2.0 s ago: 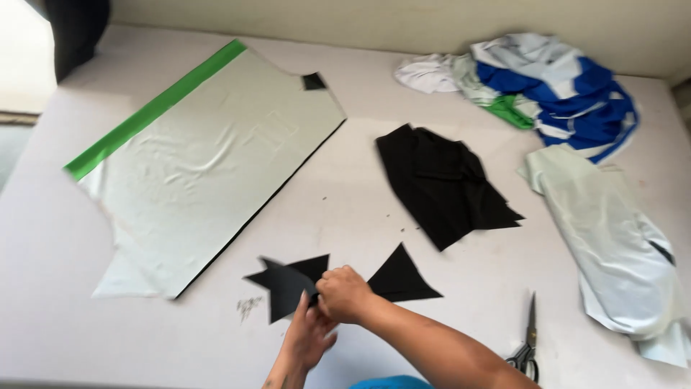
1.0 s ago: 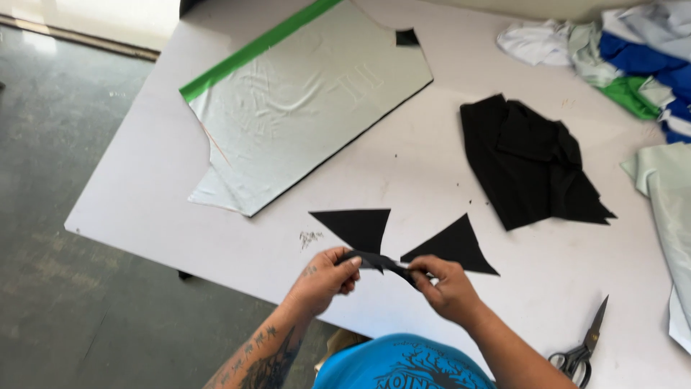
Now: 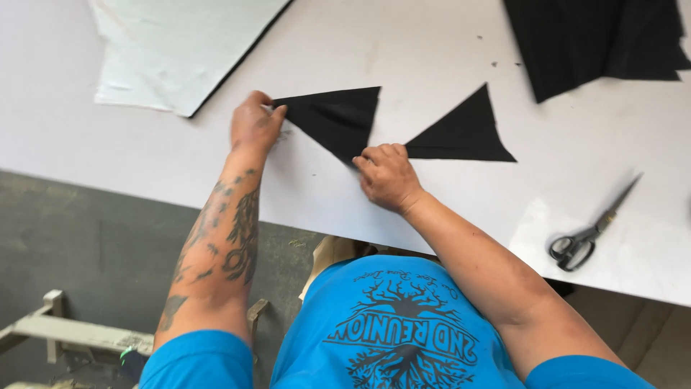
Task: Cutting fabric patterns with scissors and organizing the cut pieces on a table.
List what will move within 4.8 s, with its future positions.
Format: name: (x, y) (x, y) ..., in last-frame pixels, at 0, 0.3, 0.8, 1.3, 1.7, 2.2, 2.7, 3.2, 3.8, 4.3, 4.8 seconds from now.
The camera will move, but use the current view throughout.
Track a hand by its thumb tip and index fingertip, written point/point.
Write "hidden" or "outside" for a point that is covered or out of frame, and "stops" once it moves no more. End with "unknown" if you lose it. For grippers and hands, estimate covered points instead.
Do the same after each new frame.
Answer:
black triangular fabric piece: (340, 117) (338, 117) (338, 117) (338, 117) (309, 111) (269, 102) (304, 88) (304, 88) hidden hidden hidden
black triangular fabric piece: hidden hidden hidden hidden hidden (263, 110) (300, 96) (300, 96) hidden hidden hidden
black triangular fabric piece: (469, 134) (463, 130) (452, 158) (370, 85) (348, 117) (269, 77) (271, 83) stops
black fabric panel with curved notch: (637, 32) (637, 32) (637, 32) (637, 32) (637, 32) (637, 32) outside outside (646, 248) (551, 224) (485, 208)
left hand: (284, 108)/(273, 105) (389, 142)/(377, 133) (426, 156)/(423, 136) (307, 59)/(304, 36) (325, 149)/(327, 118) (349, 109)/(337, 79) (454, 86)/(435, 40) (448, 88)/(434, 39) (544, 92)/(563, 57) (582, 177)/(600, 156) (459, 203)/(454, 195)
right hand: (365, 169)/(361, 163) (468, 169)/(470, 150) (459, 193)/(460, 185) (417, 132)/(410, 127) (400, 197)/(403, 185) (565, 165)/(575, 157) (661, 1)/outside outside (602, 251)/(589, 231) unknown

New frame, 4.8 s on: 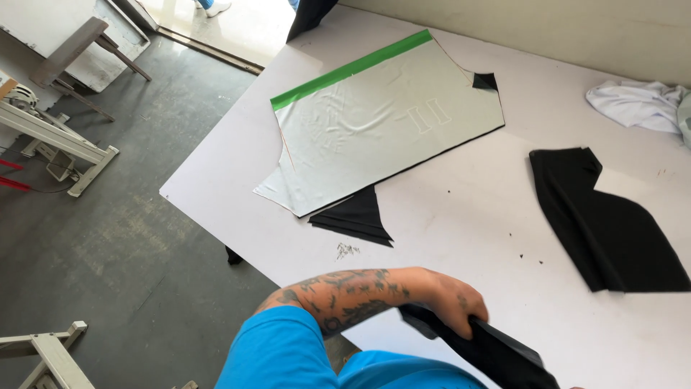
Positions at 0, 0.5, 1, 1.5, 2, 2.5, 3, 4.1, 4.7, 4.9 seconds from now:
black fabric panel with curved notch: (491, 351) (523, 321) (493, 312) (509, 317) (506, 319) (506, 322) (500, 324) (488, 333) (497, 323) (492, 323)
left hand: (468, 334)/(467, 332) (452, 296)/(462, 280) (433, 320)/(432, 310) (468, 291)/(474, 270) (418, 289)/(410, 286) (421, 295)/(412, 305) (412, 305)/(408, 313) (451, 338)/(443, 330) (455, 356)/(479, 335) (424, 343)/(438, 312)
right hand: outside outside outside (500, 369)/(510, 355) outside/(563, 386) outside outside outside (512, 375)/(523, 362) (491, 376)/(501, 355)

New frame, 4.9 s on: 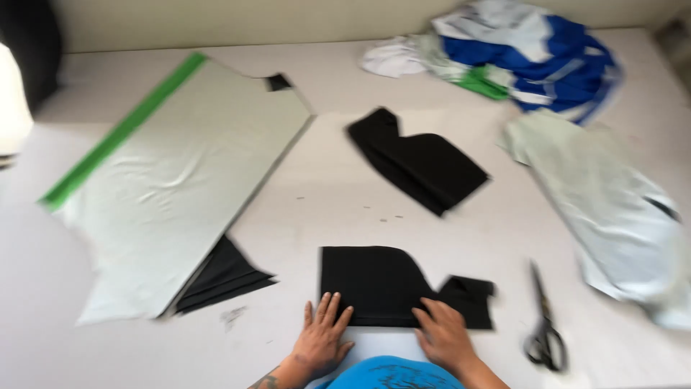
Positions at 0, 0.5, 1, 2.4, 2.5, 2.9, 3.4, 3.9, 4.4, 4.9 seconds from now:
black triangular fabric piece: (223, 274) (223, 274) (223, 274) (225, 267) (224, 268) (225, 267) (225, 266) (232, 255) (329, 288) (390, 247)
left hand: (353, 344)/(351, 307) (351, 355)/(350, 316) (298, 323)/(275, 311) (270, 275)/(269, 272) (266, 274)/(266, 276) (270, 276)/(267, 276) (265, 271)/(264, 276) (224, 246)/(227, 246) (326, 278)/(330, 274) (347, 256)/(348, 250)
right hand: (417, 330)/(415, 308) (473, 293)/(483, 274) (479, 340)/(491, 325) (492, 352)/(501, 343) (492, 352)/(501, 342) (492, 351)/(501, 343) (492, 352)/(500, 341) (501, 346)/(512, 340) (389, 291)/(390, 258) (437, 246)/(439, 244)

